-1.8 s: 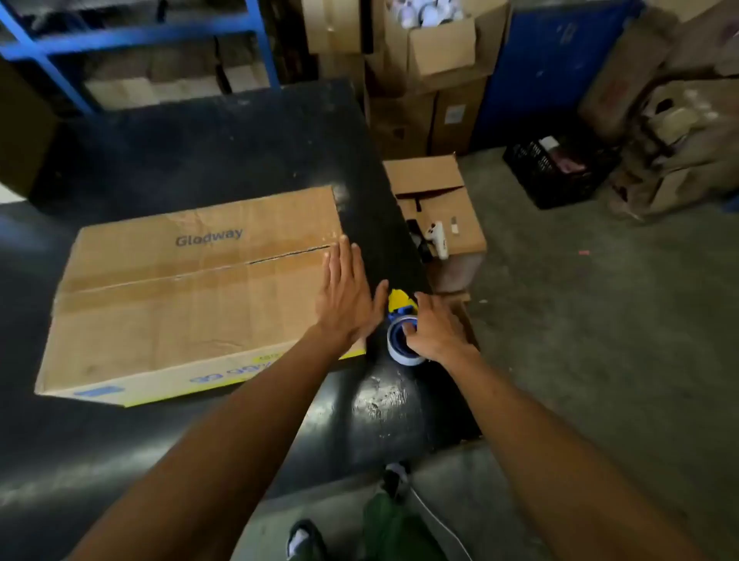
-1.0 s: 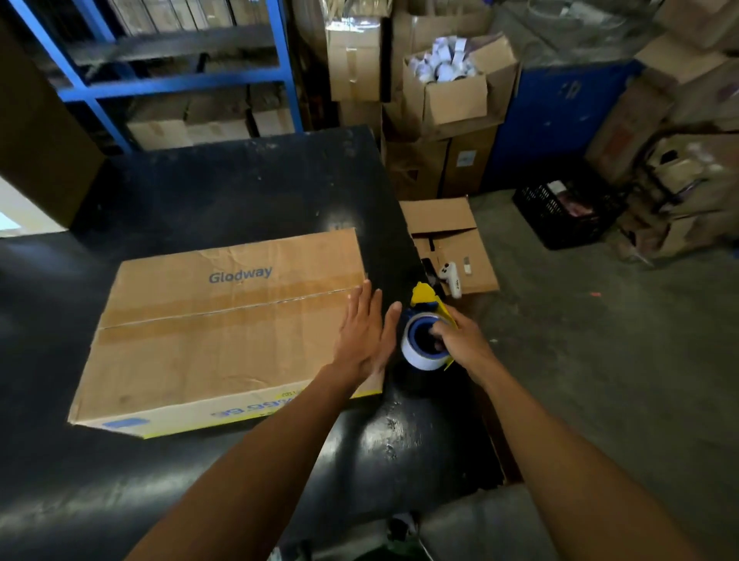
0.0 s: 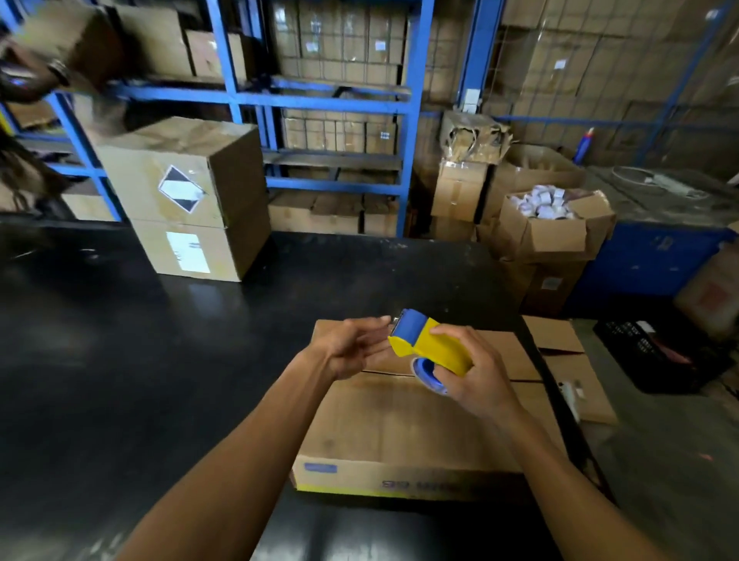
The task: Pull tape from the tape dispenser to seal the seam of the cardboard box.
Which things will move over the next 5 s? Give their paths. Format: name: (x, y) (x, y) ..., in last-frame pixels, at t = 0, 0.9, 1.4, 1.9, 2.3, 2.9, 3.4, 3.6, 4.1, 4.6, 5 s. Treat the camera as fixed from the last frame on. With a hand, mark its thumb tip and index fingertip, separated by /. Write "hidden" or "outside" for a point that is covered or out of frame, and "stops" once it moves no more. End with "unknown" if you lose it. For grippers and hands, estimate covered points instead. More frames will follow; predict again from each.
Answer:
yellow and blue tape dispenser: (430, 350) (385, 364) (385, 365) (384, 367) (386, 367) (429, 371) (426, 371) (426, 371) (480, 373) (484, 375) (488, 375)
left hand: (389, 327)/(394, 329) (296, 372)/(288, 368) (295, 371)/(285, 368) (301, 378)/(293, 359) (337, 382)/(319, 358) (348, 379)/(317, 354) (415, 403)/(388, 371) (415, 404)/(389, 369) (416, 407)/(393, 370) (482, 405)/(439, 370) (478, 408)/(441, 369)
right hand: (436, 369)/(436, 332) (388, 379)/(376, 354) (389, 381)/(378, 352) (388, 380)/(377, 352) (391, 376)/(374, 353) (433, 381)/(419, 358) (427, 383)/(415, 358) (421, 378)/(414, 359) (478, 381)/(463, 365) (479, 383)/(464, 364) (486, 385)/(470, 366)

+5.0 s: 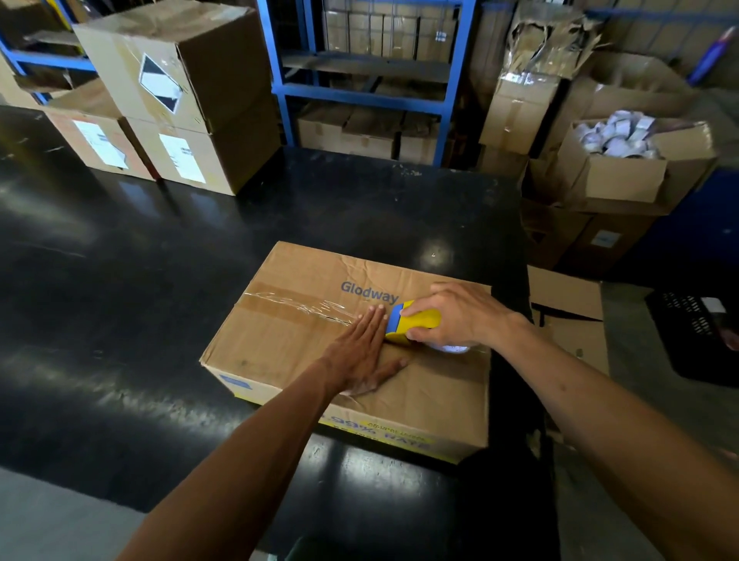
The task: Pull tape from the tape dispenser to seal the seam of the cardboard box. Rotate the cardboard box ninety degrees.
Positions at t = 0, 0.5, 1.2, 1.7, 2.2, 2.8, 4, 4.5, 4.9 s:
Glodway cardboard box: (352, 345) (352, 345) (352, 345) (352, 345) (352, 345) (352, 345) (343, 332) (370, 328) (365, 329)
yellow and blue tape dispenser: (418, 324) (486, 336) (493, 338) (536, 362) (519, 377) (546, 348) (391, 387) (396, 390) (370, 416)
left hand: (403, 357)/(383, 310) (429, 364)/(400, 311) (499, 394)/(442, 320) (498, 400)/(447, 323) (503, 390)/(485, 327) (480, 396)/(491, 351) (321, 419)/(348, 366) (352, 393)/(366, 358) (318, 332)/(348, 391)
right hand: (407, 334)/(404, 311) (476, 341)/(471, 321) (483, 346)/(476, 321) (531, 377)/(523, 349) (508, 393)/(502, 364) (533, 361)/(545, 334) (385, 361)/(402, 345) (390, 373)/(402, 350) (365, 444)/(370, 393)

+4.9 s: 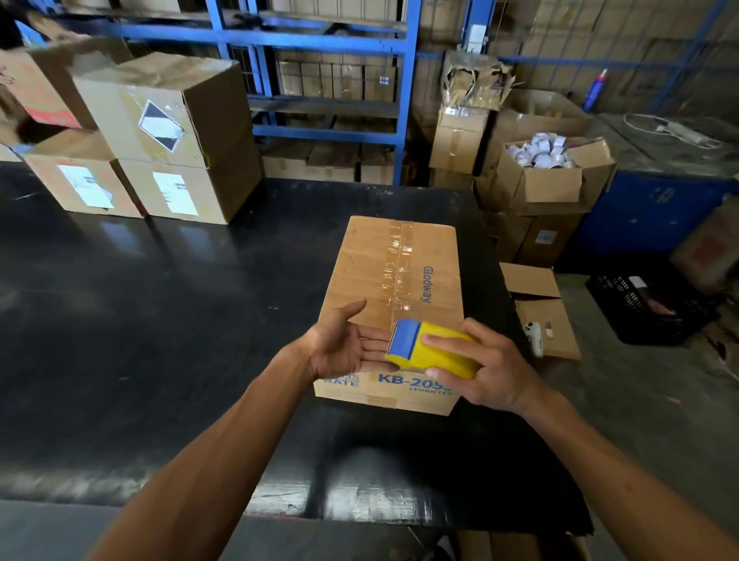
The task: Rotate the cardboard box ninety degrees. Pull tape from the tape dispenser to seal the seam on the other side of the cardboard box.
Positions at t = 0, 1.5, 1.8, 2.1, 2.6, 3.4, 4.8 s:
yellow and blue tape dispenser: (433, 349) (380, 366) (380, 365) (380, 363) (381, 367) (428, 371) (482, 379)
left hand: (371, 303)/(400, 349) (313, 354)/(312, 350) (310, 354)/(294, 338) (329, 370)/(335, 348) (321, 375)/(338, 348) (389, 368)/(399, 337) (435, 377)/(446, 344)
right hand: (434, 369)/(429, 334) (376, 388)/(369, 360) (376, 388)/(370, 361) (377, 389)/(370, 361) (378, 393)/(371, 365) (426, 398)/(420, 368) (487, 406)/(470, 372)

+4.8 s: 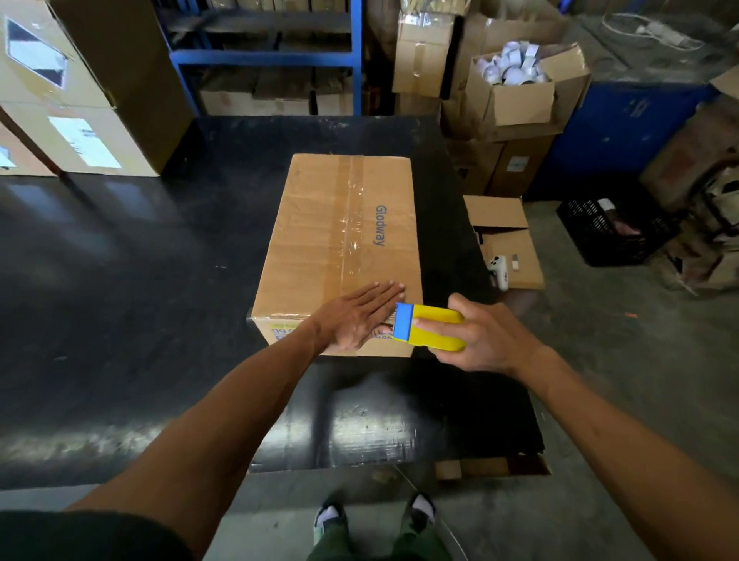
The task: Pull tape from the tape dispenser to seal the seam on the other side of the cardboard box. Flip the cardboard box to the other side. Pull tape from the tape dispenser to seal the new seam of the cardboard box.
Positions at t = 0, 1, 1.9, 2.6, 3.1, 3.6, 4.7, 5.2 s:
Glodway cardboard box: (343, 252) (343, 252) (358, 276) (331, 267) (324, 267) (318, 259) (367, 252) (366, 252)
yellow and blue tape dispenser: (431, 326) (456, 326) (414, 273) (434, 263) (440, 262) (443, 247) (432, 285) (398, 305)
left hand: (388, 327)/(399, 292) (429, 326)/(410, 288) (341, 359)/(331, 296) (363, 323)/(343, 247) (340, 323)/(365, 275) (422, 313)/(387, 262) (386, 321)/(385, 273) (341, 250)/(367, 289)
right hand: (436, 353)/(419, 320) (462, 362)/(449, 332) (402, 273)/(412, 243) (422, 252)/(439, 231) (429, 246)/(446, 230) (438, 229)/(453, 217) (426, 274)/(435, 251) (400, 331)/(390, 290)

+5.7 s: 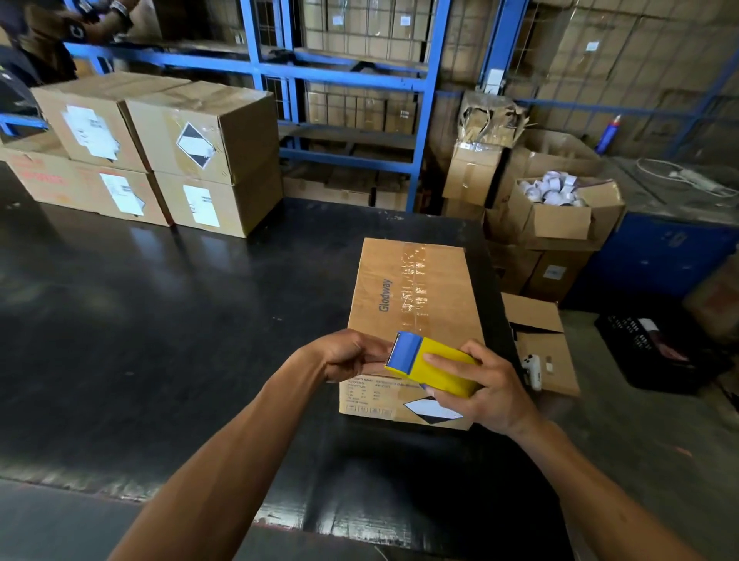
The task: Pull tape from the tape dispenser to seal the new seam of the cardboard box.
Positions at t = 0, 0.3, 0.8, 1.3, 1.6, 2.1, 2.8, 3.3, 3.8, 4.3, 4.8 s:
yellow and blue tape dispenser: (433, 364) (433, 360) (453, 375) (454, 379) (453, 377) (450, 374) (446, 372) (446, 374) (492, 382) (497, 382) (523, 382)
left hand: (391, 356)/(402, 355) (388, 345)/(399, 344) (325, 357)/(332, 358) (337, 365)/(342, 359) (339, 364)/(333, 346) (340, 362)/(336, 362) (372, 377)/(383, 351) (402, 380)/(413, 353) (400, 381)/(414, 351) (445, 385)/(453, 359) (442, 386)/(452, 358)
right hand: (432, 390)/(429, 351) (430, 383)/(426, 344) (455, 400)/(439, 365) (459, 409)/(443, 378) (459, 408)/(445, 378) (453, 402)/(441, 373) (454, 405)/(440, 378) (453, 404)/(439, 376) (493, 410)/(478, 387) (494, 407)/(479, 382) (521, 409)/(501, 382)

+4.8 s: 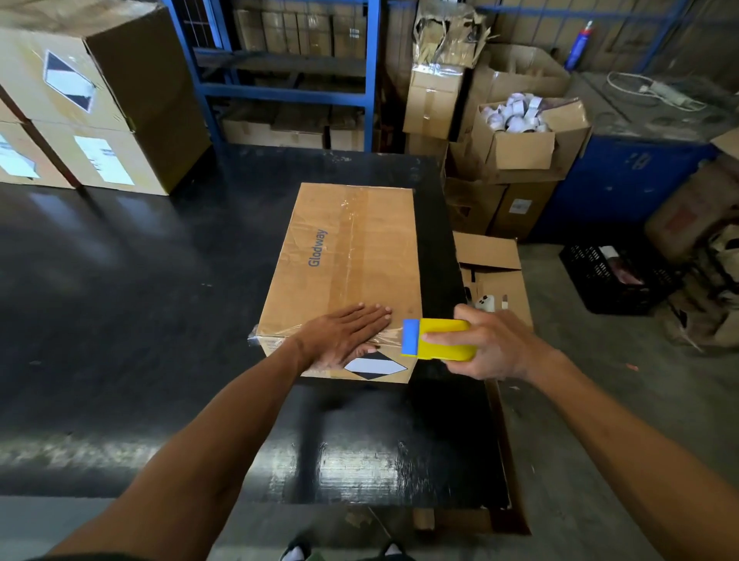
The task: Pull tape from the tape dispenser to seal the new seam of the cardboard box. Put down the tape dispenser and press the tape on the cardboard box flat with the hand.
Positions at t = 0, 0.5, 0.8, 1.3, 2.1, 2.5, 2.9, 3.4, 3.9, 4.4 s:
Glodway cardboard box: (344, 278) (344, 278) (344, 278) (344, 278) (344, 278) (343, 272) (326, 272) (304, 276) (300, 280) (309, 270)
yellow and blue tape dispenser: (440, 339) (464, 346) (464, 355) (461, 356) (454, 376) (449, 365) stops
left hand: (372, 345)/(383, 313) (415, 345)/(415, 306) (416, 345)/(413, 310) (428, 328)/(407, 292) (429, 328)/(405, 291) (425, 324)/(363, 290) (360, 347)/(320, 292) (283, 362)/(256, 291) (254, 323)/(239, 273) (251, 299)/(253, 258)
right hand: (445, 364)/(427, 337) (468, 369)/(450, 341) (462, 387)/(447, 360) (457, 371)/(451, 344) (460, 363)/(467, 371) (410, 278)/(412, 251) (354, 301)/(359, 276) (309, 303)/(335, 275) (322, 314)/(346, 277) (319, 308)/(344, 277)

